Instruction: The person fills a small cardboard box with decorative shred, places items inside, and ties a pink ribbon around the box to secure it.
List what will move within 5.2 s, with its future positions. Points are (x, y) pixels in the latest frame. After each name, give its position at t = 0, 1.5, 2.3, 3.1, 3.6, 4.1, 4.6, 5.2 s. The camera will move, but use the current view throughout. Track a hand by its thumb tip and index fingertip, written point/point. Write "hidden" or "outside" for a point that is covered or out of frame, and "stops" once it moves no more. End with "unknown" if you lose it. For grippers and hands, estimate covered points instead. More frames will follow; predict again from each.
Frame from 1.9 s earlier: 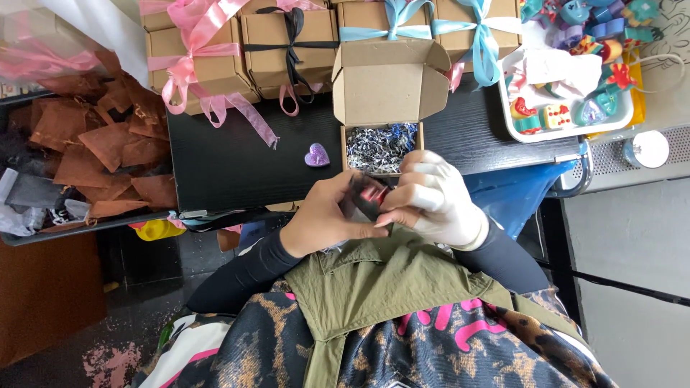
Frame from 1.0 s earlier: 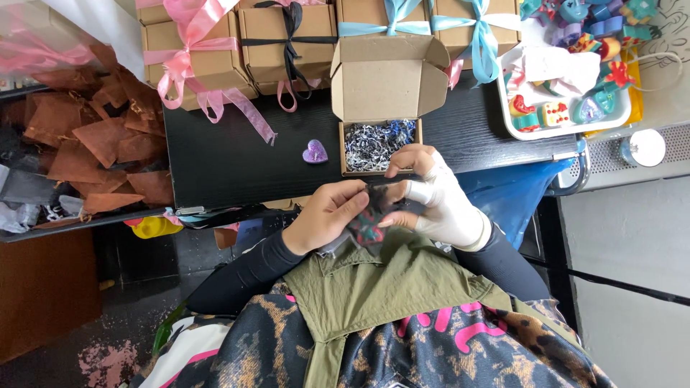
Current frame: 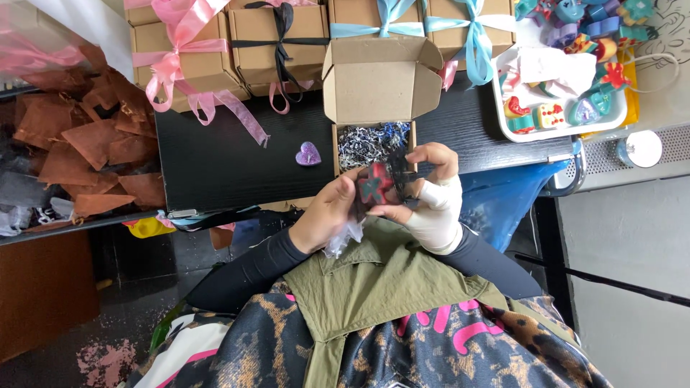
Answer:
small cardboard box: (376, 109) (376, 109) (376, 109) (376, 109) (388, 120) stops
black organza pouch: (383, 183) (374, 197) (378, 201) (385, 171) (395, 156) (370, 165) (373, 155) (373, 155)
pink and teal flower-shaped soap: (376, 186) (369, 203) (376, 206) (382, 178) (391, 164) (364, 175) (369, 162) (369, 162)
left hand: (345, 179)/(382, 174) (345, 169)/(371, 171) (330, 161)/(372, 160) (382, 199)/(362, 166) (348, 190)/(357, 179) (355, 192)/(351, 189) (329, 182)/(309, 157) (324, 174)/(308, 147)
right hand: (372, 212)/(411, 196) (383, 198)/(404, 164) (452, 199)/(426, 209) (390, 180)/(397, 159) (394, 158)/(403, 136) (365, 164)/(377, 151) (387, 159)/(414, 132) (383, 180)/(402, 135)

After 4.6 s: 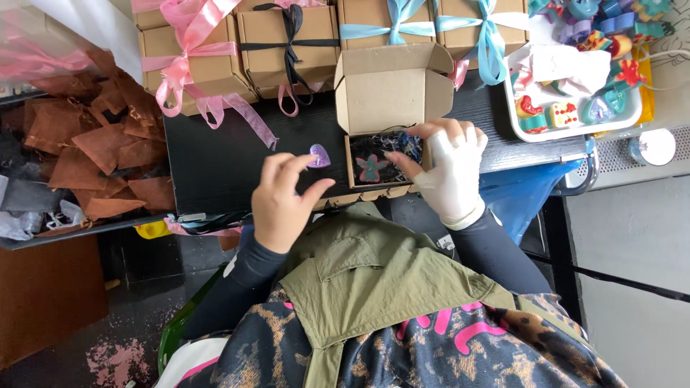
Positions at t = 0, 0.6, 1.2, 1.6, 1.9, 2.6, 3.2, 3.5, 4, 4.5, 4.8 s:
purple heart-shaped soap: (318, 157) (316, 162) (371, 197) (401, 200) (372, 233) (365, 218) (400, 213) (405, 215) (421, 207) (376, 210) (364, 201)
white organza pouch: hidden hidden hidden (324, 202) (310, 193) (323, 203) (349, 231) (354, 211) (362, 198) stops
left hand: (331, 182)/(310, 157) (325, 174)/(309, 147) (378, 216)/(372, 172) (305, 159)/(320, 138) (240, 136)/(290, 110) (251, 164)/(299, 158) (338, 192)/(331, 204) (356, 230)/(378, 165) (367, 217)/(363, 189) (371, 221)/(364, 188) (380, 221)/(364, 185)
right hand: (389, 158)/(416, 132) (385, 180)/(404, 134) (397, 205)/(365, 155) (399, 221)/(385, 177) (372, 256)/(355, 221) (366, 241)/(350, 205) (414, 225)/(382, 203) (403, 238)/(382, 202) (408, 238)/(411, 198) (375, 224)/(384, 204) (368, 230)/(370, 201)

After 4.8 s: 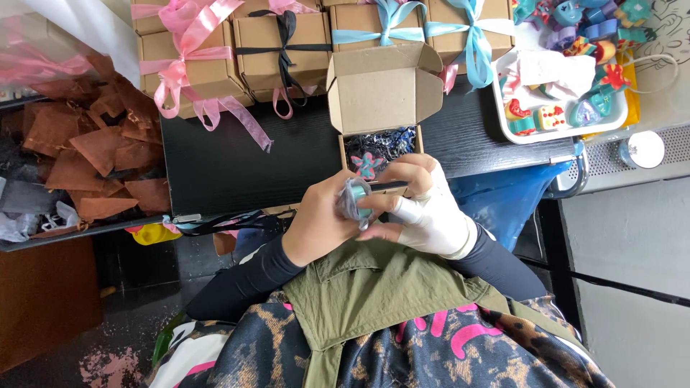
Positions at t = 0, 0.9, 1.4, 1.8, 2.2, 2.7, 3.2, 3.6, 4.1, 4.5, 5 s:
small cardboard box: (381, 116) (381, 116) (381, 116) (381, 116) (381, 116) (381, 116) (389, 126) (381, 134) stops
purple heart-shaped soap: (359, 203) (348, 210) (330, 199) (342, 208) (344, 204) (372, 196) (403, 166) (395, 174) (404, 174) stops
white organza pouch: (354, 203) (357, 202) (337, 195) (348, 202) (354, 201) (376, 187) (409, 161) (401, 168) (407, 172) (404, 167) (413, 159)
left hand: (377, 224)/(361, 188) (340, 173)/(360, 171) (305, 158)/(327, 142) (314, 166)/(335, 148) (314, 162)/(340, 150) (351, 165)/(356, 145) (369, 193)/(362, 188) (363, 203)/(357, 196) (395, 178)/(402, 162) (396, 177)/(401, 163) (402, 180)/(416, 167)
right hand: (365, 232)/(366, 204) (376, 207)/(387, 198) (445, 230)/(445, 222) (375, 210)/(389, 210) (408, 206)/(402, 213) (377, 192)/(380, 174) (404, 158)/(416, 145) (393, 169)/(403, 151) (402, 183)/(418, 175) (396, 200)/(399, 192) (393, 202)/(392, 193)

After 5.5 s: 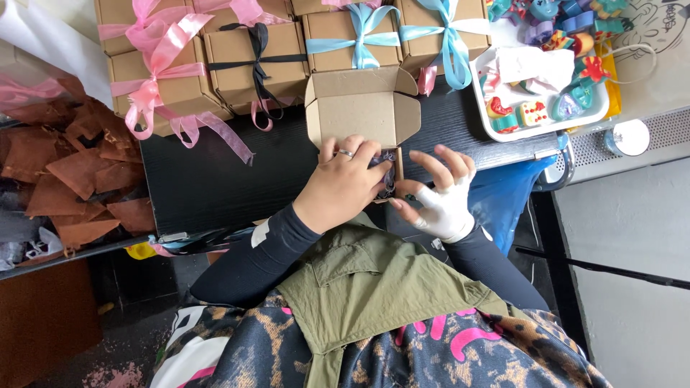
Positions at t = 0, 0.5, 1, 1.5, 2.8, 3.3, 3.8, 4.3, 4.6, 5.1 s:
small cardboard box: (361, 136) (361, 136) (361, 142) (357, 186) (363, 195) (356, 202) (356, 178) (364, 144) (363, 138) (363, 138)
black organza pouch: (338, 177) (338, 177) (338, 177) (326, 195) hidden hidden hidden hidden hidden hidden
pink and teal flower-shaped soap: (337, 183) (337, 183) (337, 183) (324, 203) hidden hidden hidden hidden hidden hidden
purple heart-shaped soap: (386, 181) (382, 176) (376, 177) (374, 197) hidden hidden hidden hidden hidden hidden
white organza pouch: (386, 175) (383, 172) (377, 172) (374, 191) hidden hidden hidden hidden hidden hidden
left hand: (383, 186)/(387, 165) (377, 189)/(385, 165) (359, 209)/(300, 140) (346, 223)/(312, 152) (347, 223)/(318, 163) (333, 214)/(317, 170) (334, 203)/(347, 190) (262, 207)/(259, 200) (157, 255)/(144, 250) (142, 246)/(142, 241)
right hand: (393, 198)/(401, 188) (420, 171)/(424, 140) (428, 158)/(406, 111) (431, 229)/(399, 159) (400, 207)/(406, 154) (392, 209)/(399, 153) (385, 199)/(374, 183) (362, 189)/(359, 163) (363, 168)/(362, 159) (363, 172)/(361, 158)

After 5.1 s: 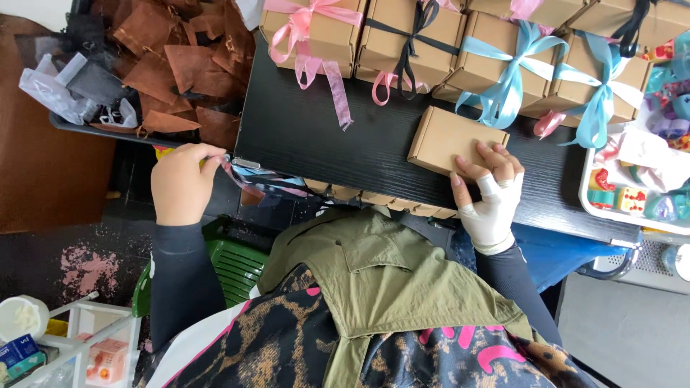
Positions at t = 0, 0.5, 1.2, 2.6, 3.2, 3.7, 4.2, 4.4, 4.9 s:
small cardboard box: (457, 145) (457, 145) (457, 145) (457, 143) (436, 162) (427, 191) (422, 175) (425, 171) (431, 160)
pink ribbon: (225, 163) (233, 151) (431, 232) (415, 216) (447, 210) (472, 205) (482, 188) (478, 192) (467, 203)
left hand: (218, 157)/(219, 152) (233, 149)/(233, 130) (434, 236)/(448, 226) (366, 204)/(381, 212) (434, 170)/(430, 152) (419, 172)/(430, 129) (422, 162)/(397, 104) (419, 163)/(392, 95) (485, 239)/(528, 146)
right hand: (453, 176)/(460, 163) (454, 177)/(460, 162) (442, 235)/(421, 213) (468, 185)/(502, 126) (426, 219)/(495, 171) (492, 190)/(454, 187) (501, 187)/(492, 199) (492, 196)/(495, 206) (435, 210)/(451, 165)

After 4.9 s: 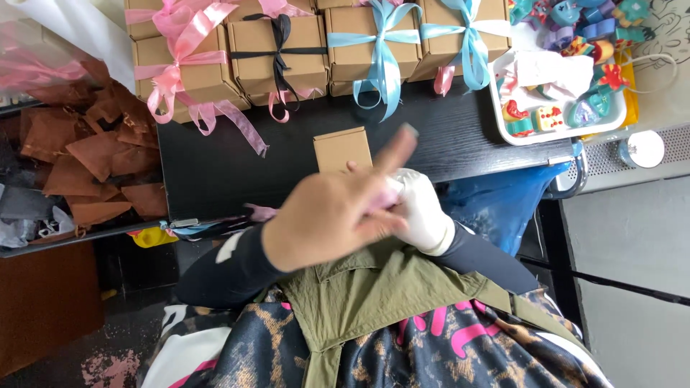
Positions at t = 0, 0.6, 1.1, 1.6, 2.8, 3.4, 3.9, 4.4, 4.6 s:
small cardboard box: (345, 165) (356, 174) (354, 175) (358, 170) (368, 188) (381, 187) (384, 183) (401, 188) (406, 191)
pink ribbon: (382, 198) (433, 165) (437, 165) (405, 158) (369, 185) (373, 188) (373, 186) (400, 192) (409, 194)
left hand: (400, 232)/(395, 135) (385, 230)/(393, 140) (381, 222)/(397, 162) (392, 195)/(397, 137) (360, 176)/(348, 115) (361, 180)/(368, 137) (354, 184)/(366, 140) (340, 174)/(347, 139) (339, 179)/(353, 163)
right hand: (367, 210)/(365, 163) (465, 138)/(445, 134) (489, 151)/(512, 106) (377, 264)/(347, 233) (376, 152)/(372, 128) (409, 175)/(416, 166) (406, 196)/(415, 200) (440, 193)/(434, 205) (449, 191)/(440, 204)

